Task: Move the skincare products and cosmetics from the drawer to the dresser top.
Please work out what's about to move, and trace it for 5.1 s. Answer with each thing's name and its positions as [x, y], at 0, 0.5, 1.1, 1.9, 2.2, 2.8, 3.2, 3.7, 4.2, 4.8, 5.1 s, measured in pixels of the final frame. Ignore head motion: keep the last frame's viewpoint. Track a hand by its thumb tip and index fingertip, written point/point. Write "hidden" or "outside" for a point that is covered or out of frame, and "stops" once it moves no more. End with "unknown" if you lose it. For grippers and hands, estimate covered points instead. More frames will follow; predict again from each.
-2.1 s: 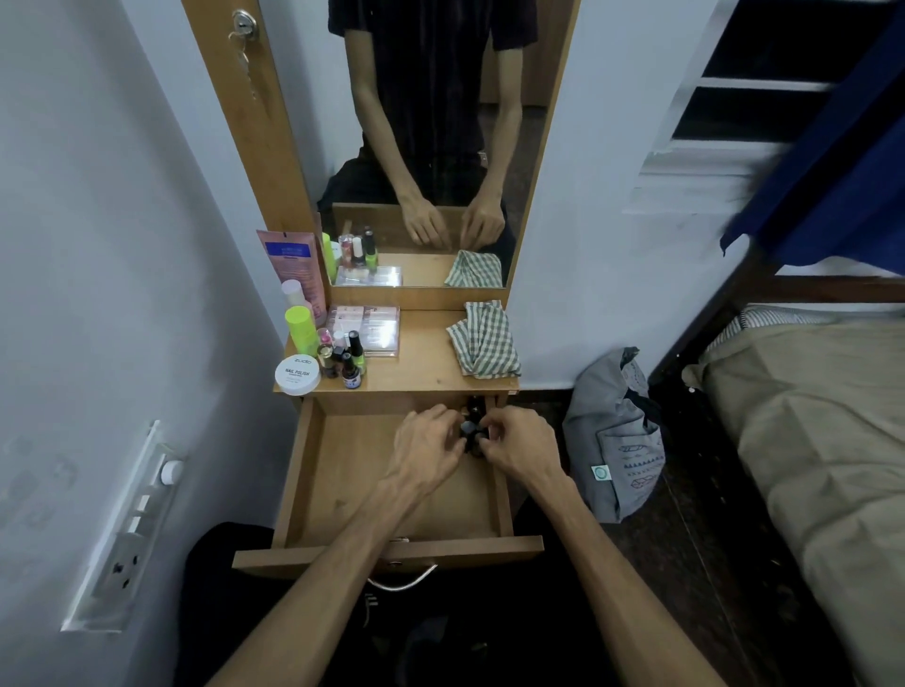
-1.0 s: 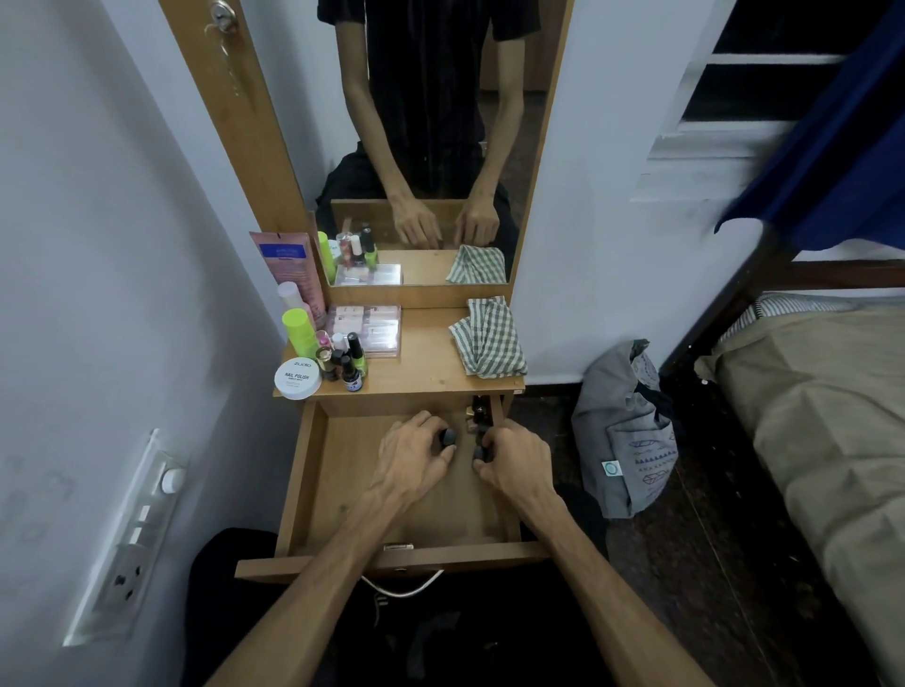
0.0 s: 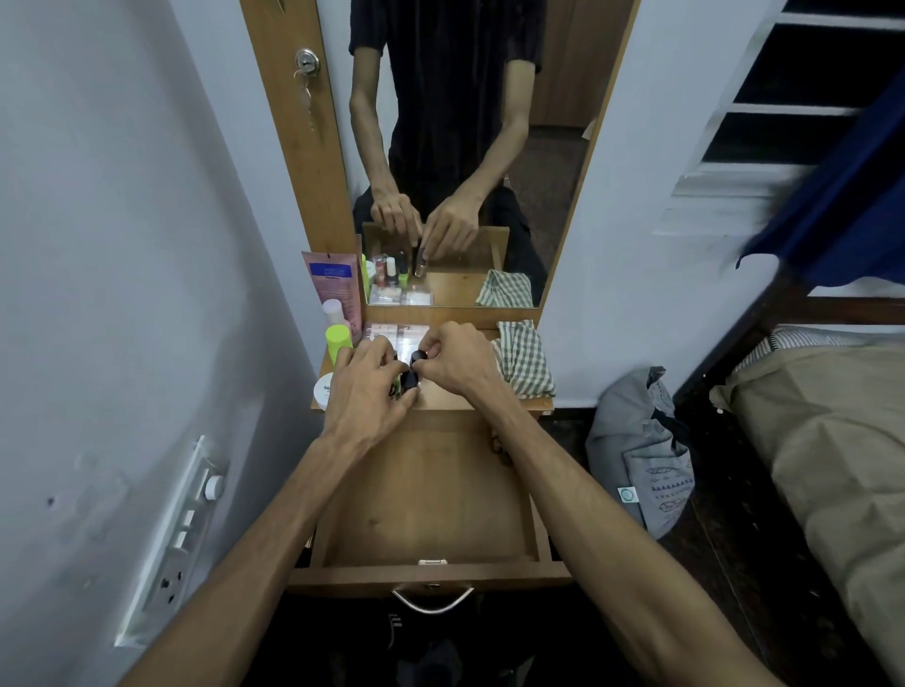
beige nail polish with black cap: [502, 436] [502, 436] [502, 436] [502, 436] [502, 436] [507, 439] [507, 440] [502, 444] [403, 444] [365, 383] [368, 384]
clear nail polish with dark gray cap: [514, 442] [514, 442] [514, 442] [514, 442] [514, 442] [518, 448] [518, 452] [517, 460] [475, 454] [438, 371] [427, 373]
left hand: [413, 389]/[397, 379] [407, 377]/[385, 369] [411, 380]/[392, 369] [478, 428]/[473, 422] [495, 453]/[492, 440] [503, 445]/[511, 427] [506, 448]/[509, 435] [502, 451]/[504, 438] [400, 442]/[403, 429] [354, 382]/[363, 369] [354, 383]/[363, 368]
right hand: [417, 365]/[419, 357] [409, 367]/[408, 357] [443, 374]/[433, 362] [528, 451]/[523, 440] [517, 452]/[524, 444] [514, 449]/[516, 438] [512, 453]/[517, 443] [510, 461]/[516, 457] [472, 457]/[480, 449] [437, 373]/[442, 368] [427, 375]/[430, 368]

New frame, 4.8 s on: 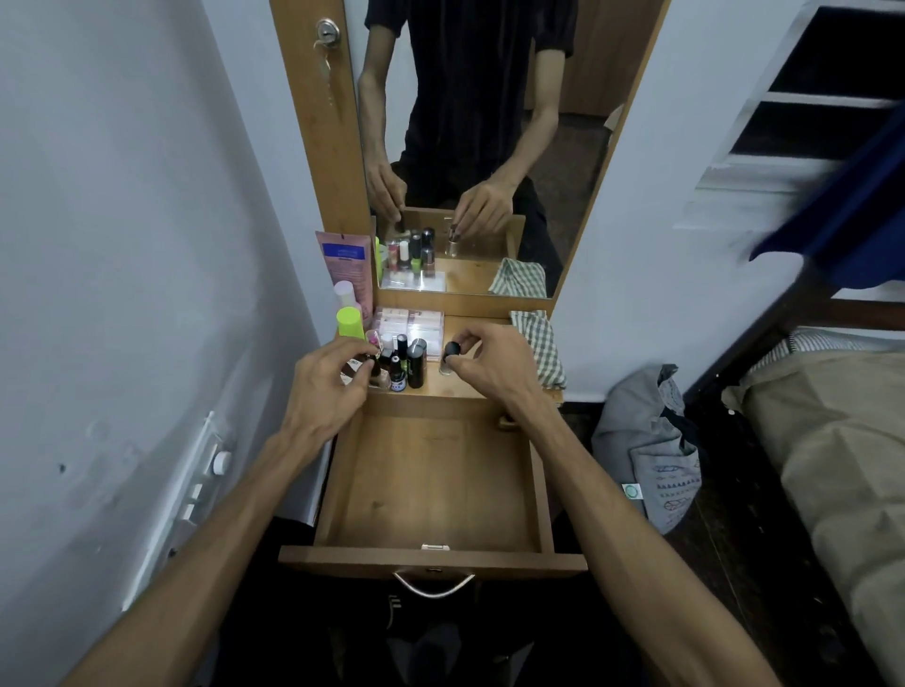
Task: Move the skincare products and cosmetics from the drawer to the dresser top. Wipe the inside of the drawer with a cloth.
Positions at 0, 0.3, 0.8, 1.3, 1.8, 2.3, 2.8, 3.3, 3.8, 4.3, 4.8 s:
yellow nail polish with black cap: [506, 422] [506, 422] [506, 422] [506, 422] [506, 422] [512, 420] [510, 428] [451, 396] [432, 374] stops
left hand: [364, 365]/[373, 352] [364, 367]/[373, 352] [368, 366]/[375, 350] [376, 378]/[380, 370] [473, 460]/[479, 458] [484, 458]/[490, 444] [472, 467]/[479, 452] [441, 439]/[442, 425] [436, 410]/[433, 388] [438, 419]/[436, 396] [507, 415]/[504, 393]
right hand: [448, 360]/[453, 355] [437, 361]/[441, 355] [435, 358]/[436, 339] [473, 385]/[473, 382] [521, 431]/[526, 425] [511, 416]/[521, 415] [504, 424]/[508, 419] [458, 383]/[460, 374] [430, 360]/[435, 348] [452, 366]/[455, 352] [548, 354]/[563, 343]

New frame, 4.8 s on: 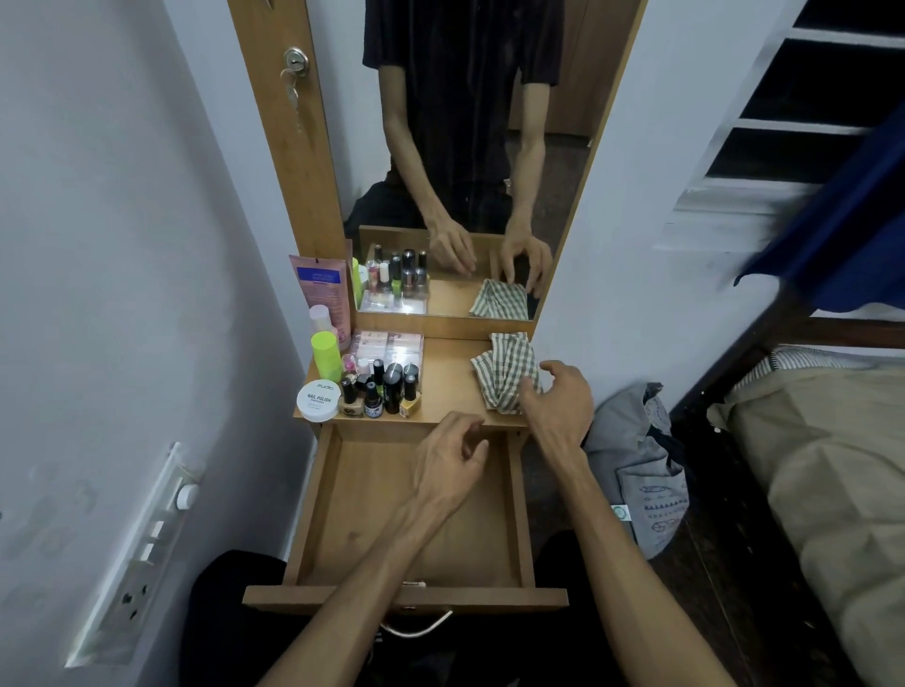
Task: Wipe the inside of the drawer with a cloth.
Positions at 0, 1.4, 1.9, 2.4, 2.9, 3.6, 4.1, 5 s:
green and white checkered cloth: [508, 373] [480, 484] [434, 472] [392, 461] [341, 468] [334, 573] [355, 577] [465, 558]
left hand: [484, 441]/[482, 419] [395, 527]/[415, 502] [324, 482]/[317, 453] [314, 495]/[315, 456] [316, 493]/[319, 457] [318, 526]/[318, 475] [331, 582]/[342, 554] [448, 535]/[463, 503]
right hand: [526, 378]/[542, 366] [478, 477]/[489, 470] unknown

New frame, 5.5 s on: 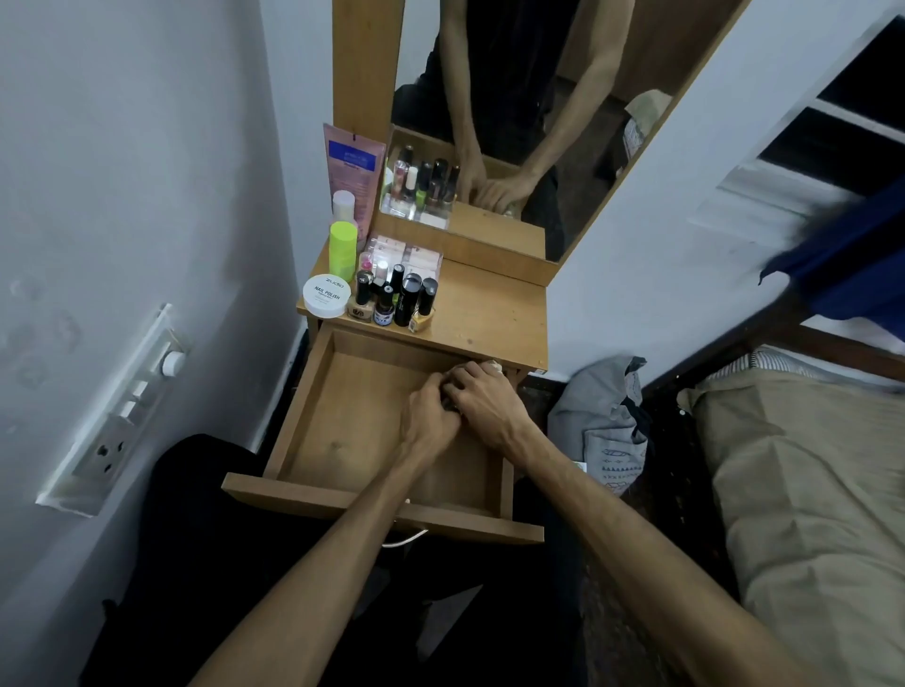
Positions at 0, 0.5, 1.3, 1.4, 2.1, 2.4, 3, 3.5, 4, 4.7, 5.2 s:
green and white checkered cloth: [460, 388] [477, 401] [456, 396] [449, 416] [378, 413] [344, 412] [451, 440] [479, 417] [519, 397] [518, 502] [435, 510]
left hand: [452, 409]/[452, 382] [454, 432]/[466, 423] [439, 407]/[455, 386] [434, 422]/[449, 401] unknown
right hand: [462, 403]/[453, 388] [465, 429]/[479, 411] [458, 406]/[466, 385] unknown

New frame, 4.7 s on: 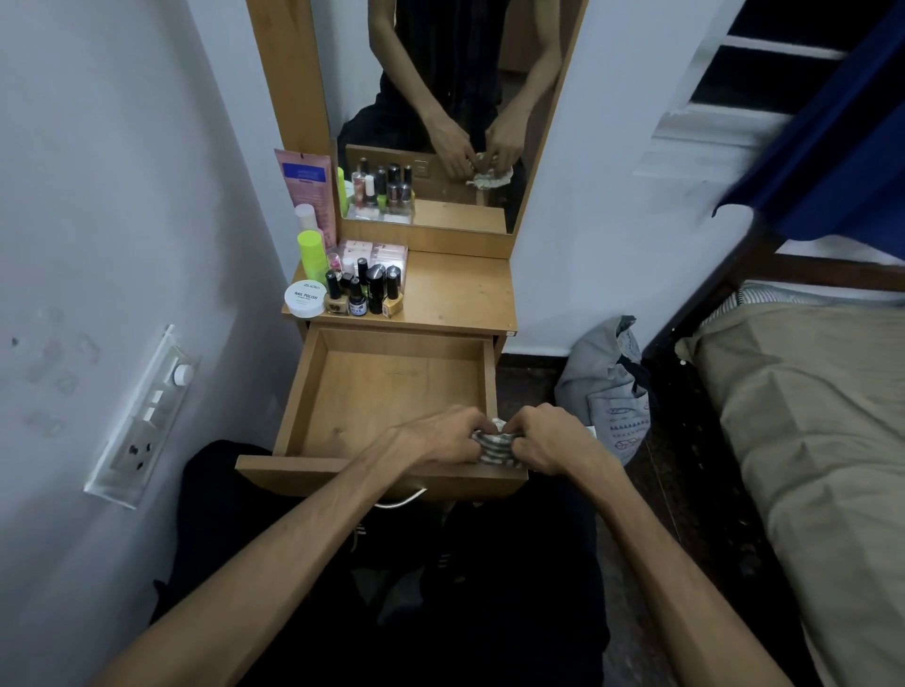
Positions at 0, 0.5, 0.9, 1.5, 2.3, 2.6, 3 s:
green and white checkered cloth: [496, 445] [419, 459] [272, 471] [252, 362] [289, 378] [266, 437] [325, 412]
left hand: [475, 445]/[488, 453] [406, 443]/[415, 451] [248, 449]/[263, 448] [217, 381]/[234, 366] [259, 394]/[282, 379] [238, 441]/[243, 453] [298, 393]/[288, 407]
right hand: [518, 441]/[502, 441] [412, 479]/[419, 458] [264, 471]/[272, 458] [270, 365]/[256, 348] [305, 390]/[292, 374] [290, 444]/[286, 452] [343, 410]/[344, 419]

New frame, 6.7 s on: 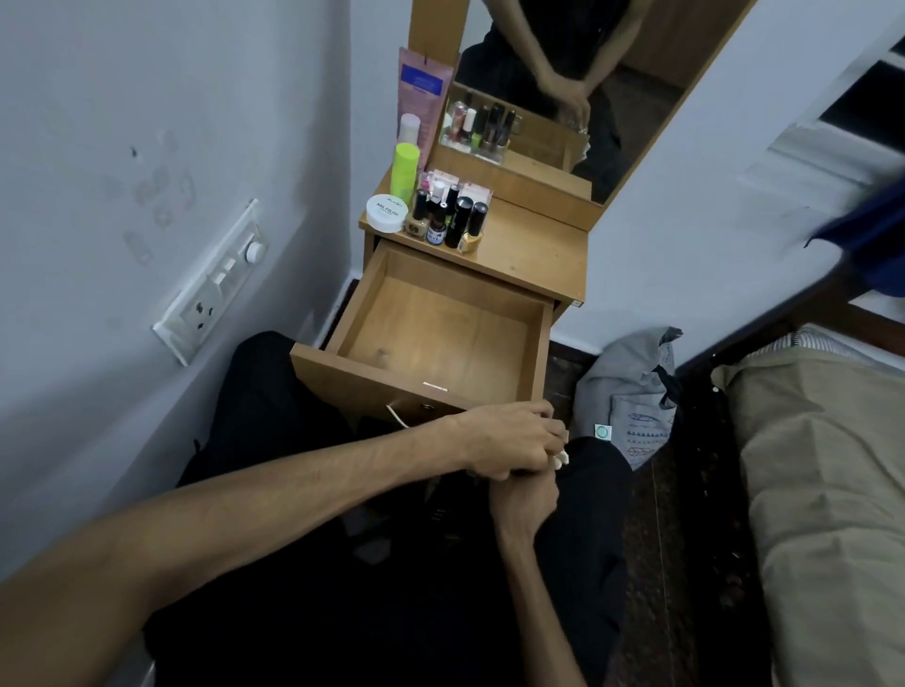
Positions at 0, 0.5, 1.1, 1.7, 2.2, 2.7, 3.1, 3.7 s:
green and white checkered cloth: hidden [443, 423] [383, 393] [334, 380] [352, 397] [356, 440] [352, 420] [341, 260]

